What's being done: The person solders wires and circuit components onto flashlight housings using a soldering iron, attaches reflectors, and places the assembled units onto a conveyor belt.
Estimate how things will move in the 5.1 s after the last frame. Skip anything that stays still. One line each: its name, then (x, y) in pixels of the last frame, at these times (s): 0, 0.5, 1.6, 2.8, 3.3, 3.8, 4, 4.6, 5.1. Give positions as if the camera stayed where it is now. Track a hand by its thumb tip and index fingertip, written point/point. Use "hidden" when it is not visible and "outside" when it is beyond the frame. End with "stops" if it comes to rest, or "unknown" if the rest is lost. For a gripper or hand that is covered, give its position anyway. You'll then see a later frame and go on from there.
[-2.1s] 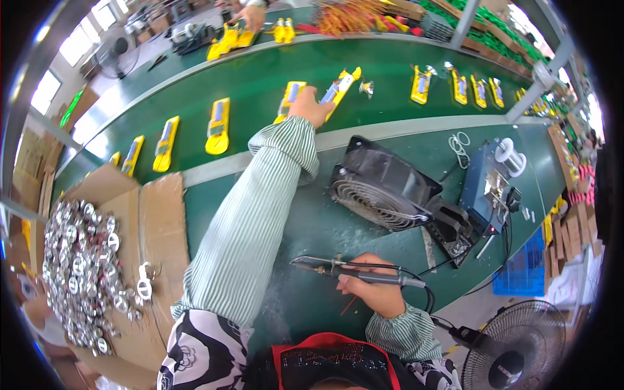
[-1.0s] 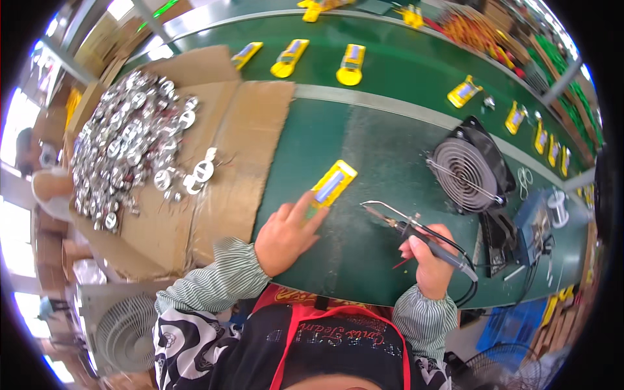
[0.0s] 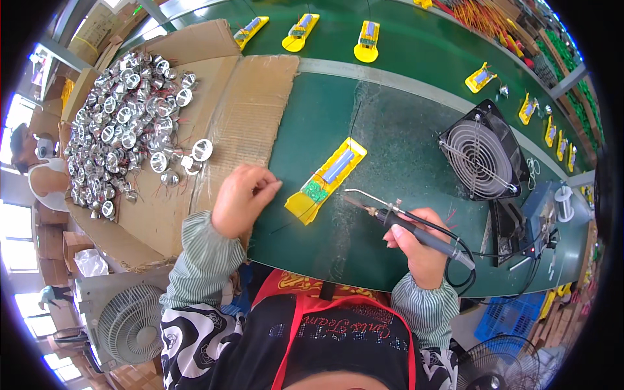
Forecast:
soldering iron: (417, 232) (392, 222) (395, 219) (394, 225) (388, 225) (405, 222) (414, 230) (437, 230) (453, 231)
silver reflector with wires: hidden (285, 195) (285, 195) hidden hidden hidden hidden (284, 224) (298, 236)
left hand: (275, 187)/(270, 184) (298, 196)/(294, 193) (299, 195)/(295, 194) (301, 201)/(299, 197) (303, 201)/(300, 198) (304, 197)/(300, 197) (301, 199)/(296, 196) (288, 183)/(311, 167) (316, 173)/(336, 165)
right hand: (395, 227)/(401, 218) (371, 221)/(376, 212) (373, 216)/(378, 208) (372, 225)/(376, 215) (365, 225)/(369, 215) (386, 221)/(390, 212) (385, 224)/(389, 213) (416, 221)/(421, 214) (439, 222)/(443, 215)

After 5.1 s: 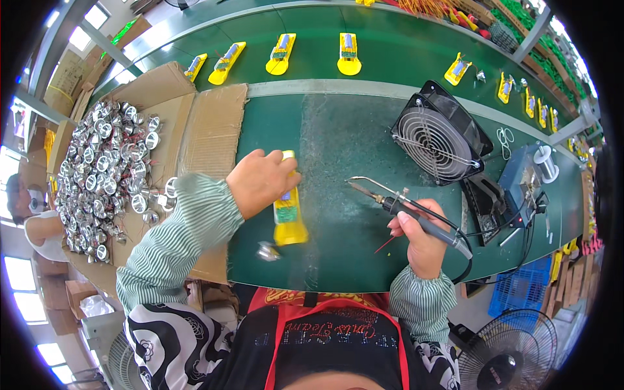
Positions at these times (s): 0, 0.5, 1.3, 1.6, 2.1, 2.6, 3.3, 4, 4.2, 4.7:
soldering iron: (419, 220) (410, 221) (374, 233) (372, 233) (372, 231) (392, 227) (400, 229) (415, 221) (415, 219) (416, 212)
yellow flashlight housing: (287, 200) (292, 209) (286, 208) (285, 209) (286, 207) (286, 210) (286, 212) (286, 170) (345, 82) (434, 67)
yellow flashlight housing: (348, 54) (348, 54) (348, 54) (348, 54) (348, 54) (348, 54) (348, 54) (348, 54) (348, 54) (379, 36)
silver reflector with wires: (268, 253) (346, 206) (344, 207) (344, 207) (344, 207) (344, 207) (344, 207) (345, 193) (385, 82) (441, 50)
left hand: (276, 191)/(293, 180) (274, 219)/(276, 204) (287, 216)/(285, 211) (287, 216)/(284, 211) (287, 215)/(285, 209) (286, 218)/(283, 212) (286, 217)/(282, 212) (261, 195)/(265, 170) (326, 109)/(314, 94) (409, 67)/(402, 47)
right hand: (402, 214)/(406, 206) (391, 219)/(396, 208) (355, 235)/(359, 226) (351, 235)/(356, 225) (351, 233)/(354, 223) (372, 226)/(376, 217) (373, 222)/(376, 213) (392, 213)/(395, 206) (394, 210)/(396, 204) (400, 207)/(403, 202)

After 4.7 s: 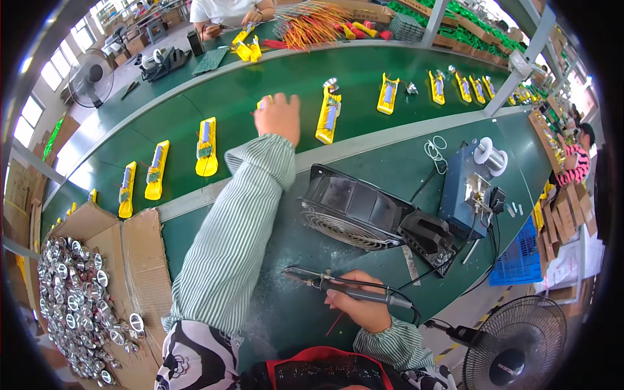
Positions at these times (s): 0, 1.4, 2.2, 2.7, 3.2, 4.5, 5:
soldering iron: (351, 291) (334, 315) (321, 330) (295, 335) (292, 332) stops
yellow flashlight housing: (264, 105) (237, 309) stops
silver reflector with wires: hidden hidden (195, 344) hidden hidden (215, 333) (215, 334)
left hand: (308, 124)/(294, 103) (127, 326)/(124, 318) (179, 328)/(163, 308) (222, 335)/(218, 331) stops
right hand: (332, 293)/(335, 284) (317, 316)/(321, 306) (304, 333)/(305, 321) (279, 340)/(279, 330) (275, 339)/(276, 328) stops

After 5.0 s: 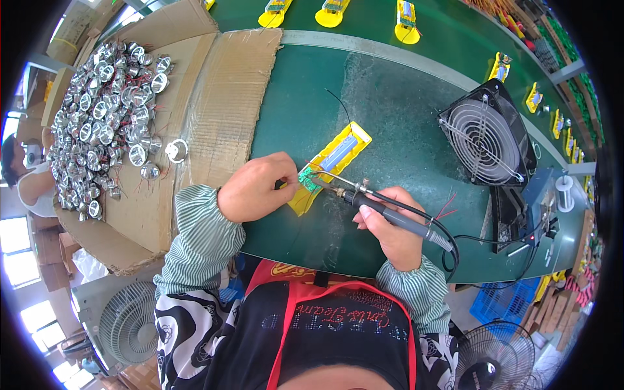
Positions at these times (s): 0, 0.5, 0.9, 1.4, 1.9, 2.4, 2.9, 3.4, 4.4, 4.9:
soldering iron: (388, 212) (408, 215) (427, 222) (452, 219) (461, 221) (427, 218) (410, 213) (408, 212) (434, 226) (434, 220)
yellow flashlight housing: (330, 167) (330, 167) (330, 167) (325, 170) (321, 169) (323, 172) (320, 171) (320, 171) (324, 175) (328, 114)
silver reflector with wires: (280, 183) (280, 181) (268, 187) (266, 205) (381, 151) (388, 172) (388, 172) (388, 172) (388, 172) (383, 139)
left hand: (292, 187)/(289, 184) (293, 186)/(289, 183) (284, 195)/(286, 188) (308, 158)/(347, 170) (305, 185)/(304, 161) (320, 171)/(319, 165) (318, 178)/(316, 174) (317, 177)/(314, 175) (312, 177)/(311, 173) (284, 142)/(283, 113)
right hand: (363, 210)/(368, 200) (385, 212)/(390, 202) (405, 213)/(409, 204) (439, 209)/(443, 203) (451, 212)/(455, 203) (410, 215)/(417, 204) (389, 212)/(394, 200) (386, 211)/(392, 201) (417, 221)/(421, 214) (415, 214)/(418, 204)

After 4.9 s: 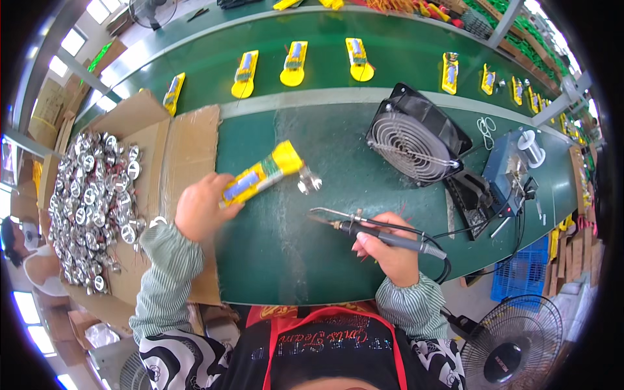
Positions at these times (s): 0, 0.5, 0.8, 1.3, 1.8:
soldering iron: (382, 237) (393, 225) (396, 224) (409, 224) (402, 235)
yellow flashlight housing: (258, 175) (394, 52) (419, 65) stops
yellow flashlight housing: (359, 59) (359, 59) (362, 42) (330, 93) (282, 209)
silver reflector with wires: (309, 182) (415, 42) (441, 56) stops
left hand: (238, 205)/(232, 181) (397, 70)/(373, 64) (390, 71)/(379, 51) (324, 130)/(328, 102) (208, 221)/(206, 208)
right hand: (361, 237)/(364, 227) (372, 222)/(373, 216) (375, 222)/(377, 217) (390, 222)/(394, 214) (381, 232)/(386, 224)

